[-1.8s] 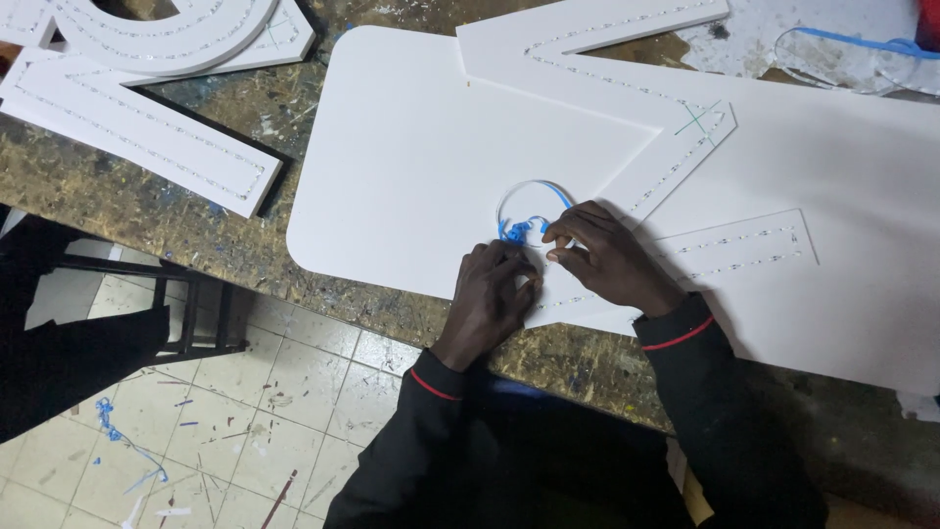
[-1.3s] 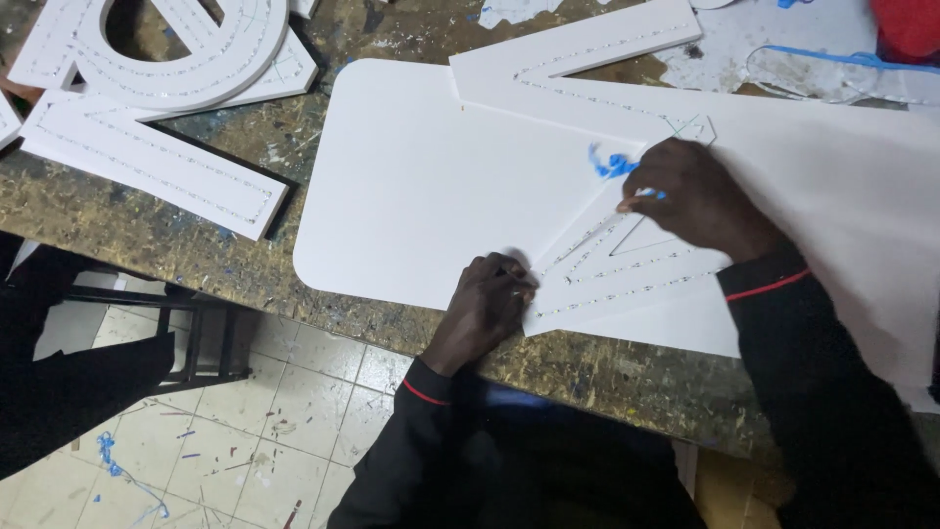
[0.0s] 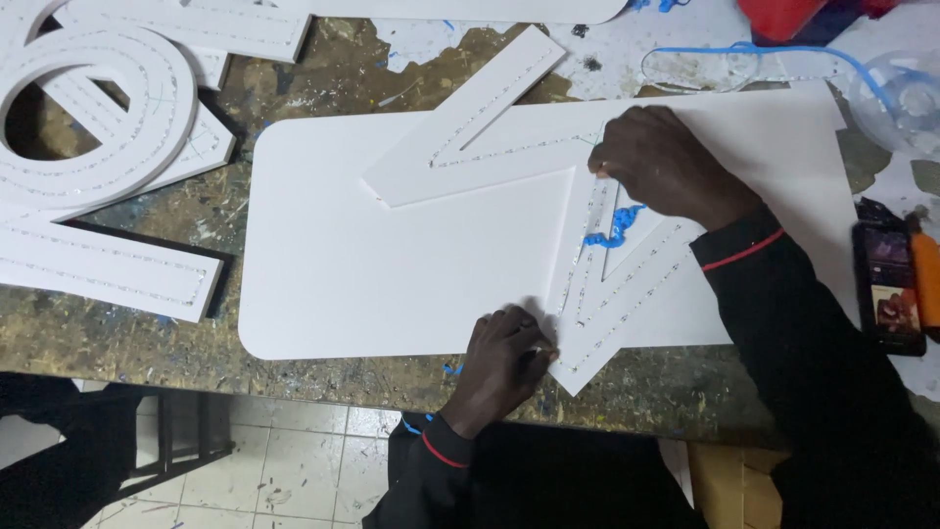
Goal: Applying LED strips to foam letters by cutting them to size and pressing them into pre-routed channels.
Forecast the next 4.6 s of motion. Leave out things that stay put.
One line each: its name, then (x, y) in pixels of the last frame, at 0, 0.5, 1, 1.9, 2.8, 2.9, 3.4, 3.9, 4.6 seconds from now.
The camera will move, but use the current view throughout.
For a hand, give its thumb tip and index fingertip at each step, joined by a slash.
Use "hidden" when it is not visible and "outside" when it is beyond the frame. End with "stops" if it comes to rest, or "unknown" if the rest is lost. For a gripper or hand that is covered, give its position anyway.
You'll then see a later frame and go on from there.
crumpled blue backing film: (617, 226) (606, 243) (603, 234) outside (646, 230) stops
left hand: (551, 358)/(549, 353) (561, 304)/(562, 276) (592, 243)/(581, 216) (590, 247)/(579, 232) (601, 193)/(602, 181) (600, 191)/(601, 180) (598, 170)/(593, 163) (591, 177)/(582, 172) (602, 183)/(591, 177)
right hand: (607, 174)/(600, 172) (595, 254)/(597, 239) (594, 241)/(598, 236) (831, 13)/(796, 50) (549, 358)/(568, 337) (547, 355)/(564, 333) (550, 355)/(555, 343) (550, 356)/(551, 351) (549, 355)/(549, 349)

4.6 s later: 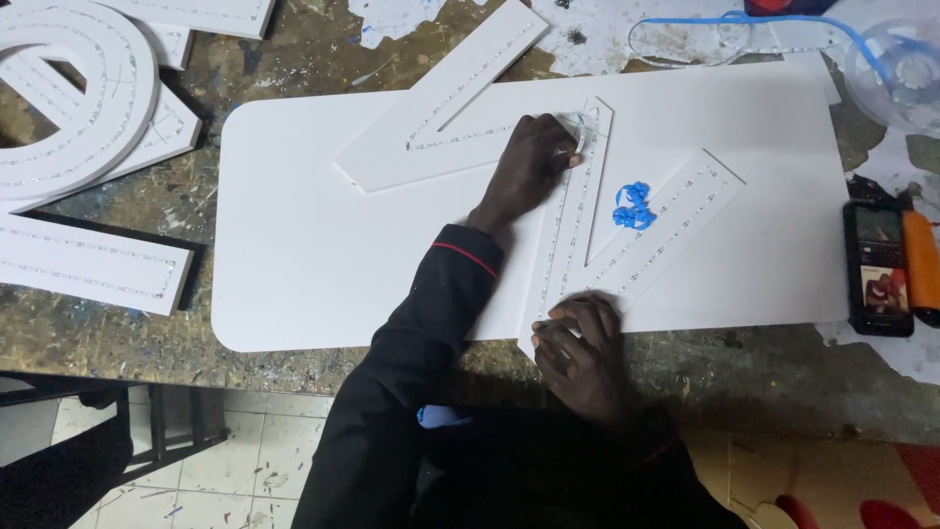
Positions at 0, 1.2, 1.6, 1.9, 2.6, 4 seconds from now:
left hand: (589, 159)/(578, 153) (590, 153)/(576, 125) (588, 152)/(576, 127) (567, 135)/(573, 120) (552, 129)/(564, 110) (581, 110)/(592, 99)
right hand: (535, 339)/(535, 332) (552, 279)/(546, 255) (574, 308)/(546, 276) (571, 340)/(538, 310) (573, 180)/(573, 146) (575, 181)/(574, 149)

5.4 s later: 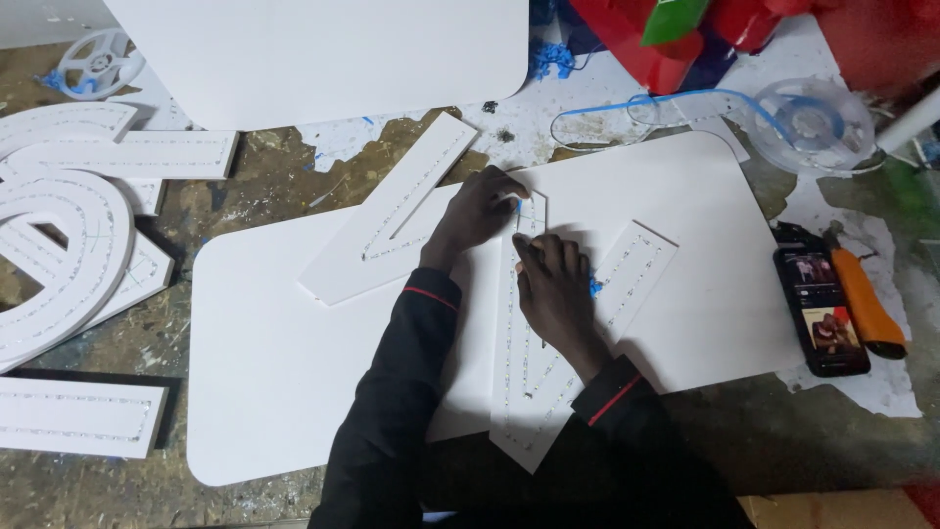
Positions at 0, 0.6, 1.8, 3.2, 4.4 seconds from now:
right hand: (523, 269)/(514, 243) (524, 269)/(513, 242) (520, 271)/(512, 243) (527, 258)/(516, 228) (529, 232)/(514, 220)

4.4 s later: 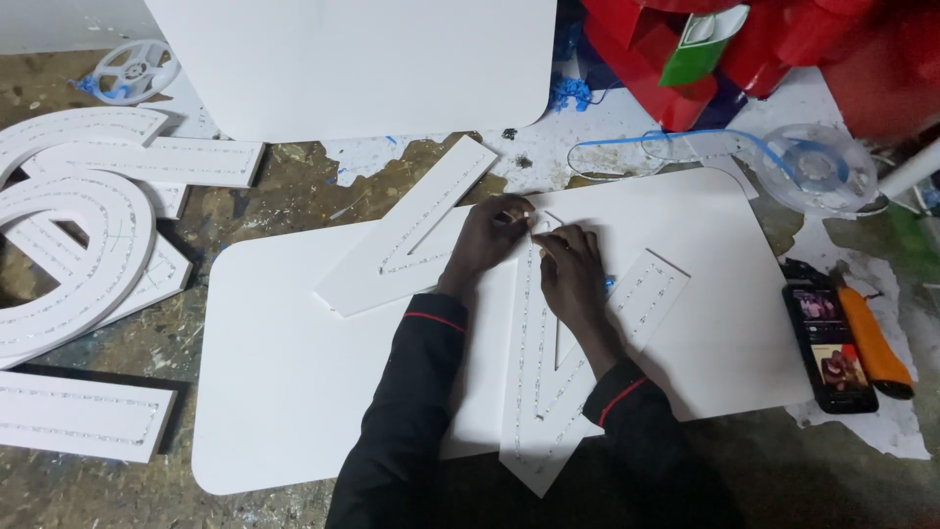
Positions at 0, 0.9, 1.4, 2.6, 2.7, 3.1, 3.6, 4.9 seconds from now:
left hand: (533, 220)/(534, 205) (520, 237)/(522, 225) (519, 237)/(517, 228) (508, 238)/(516, 224) (511, 238)/(519, 227) (514, 241)/(516, 234) (515, 234)/(520, 228) (753, 355)/(770, 335)
right hand: (546, 254)/(533, 242) (550, 251)/(527, 241) (550, 264)/(530, 249) (561, 257)/(553, 222) (562, 258)/(555, 223) (561, 257)/(553, 223) (560, 254)/(546, 229) (911, 350)/(897, 332)

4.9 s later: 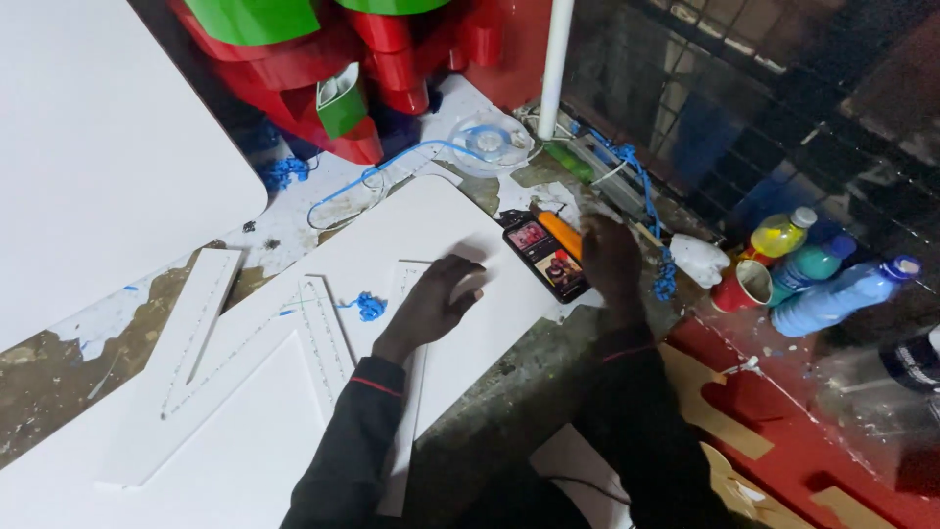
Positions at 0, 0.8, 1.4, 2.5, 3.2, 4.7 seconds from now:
orange utility knife: (561, 234) (570, 234) (356, 288) (282, 339) (286, 337) (322, 291)
left hand: (480, 290)/(484, 269) (454, 303)/(463, 290) (293, 314)/(294, 294) (293, 311)/(298, 306) (290, 313)/(297, 308) (201, 316)/(214, 308)
right hand: (587, 228)/(578, 220) (581, 255)/(590, 222) (371, 292)/(354, 275) (298, 359)/(294, 322) (304, 359)/(303, 325) (321, 302)/(330, 275)

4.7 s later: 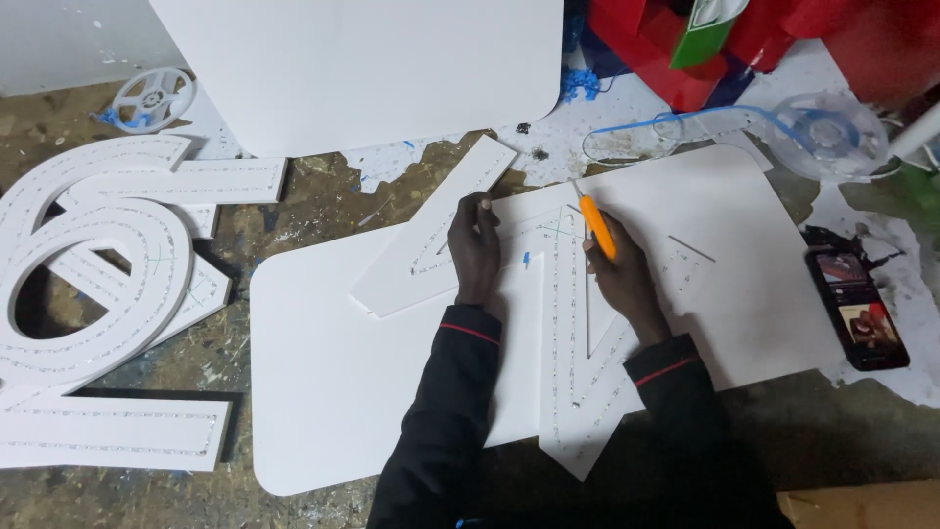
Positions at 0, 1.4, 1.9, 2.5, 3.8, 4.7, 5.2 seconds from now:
orange utility knife: (598, 228) (611, 233) (599, 249) (567, 275) (580, 261) (616, 226) (615, 227)
left hand: (480, 201)/(489, 198) (528, 194)/(529, 170) (534, 168)/(535, 166) (531, 235)/(539, 228) (547, 231)/(552, 228) (558, 217)/(569, 209) (564, 239)/(564, 236)
right hand: (589, 237)/(599, 212) (605, 246)/(611, 218) (592, 270)/(603, 223) (563, 294)/(560, 258) (569, 268)/(569, 242) (612, 236)/(618, 221) (611, 238)/(617, 221)

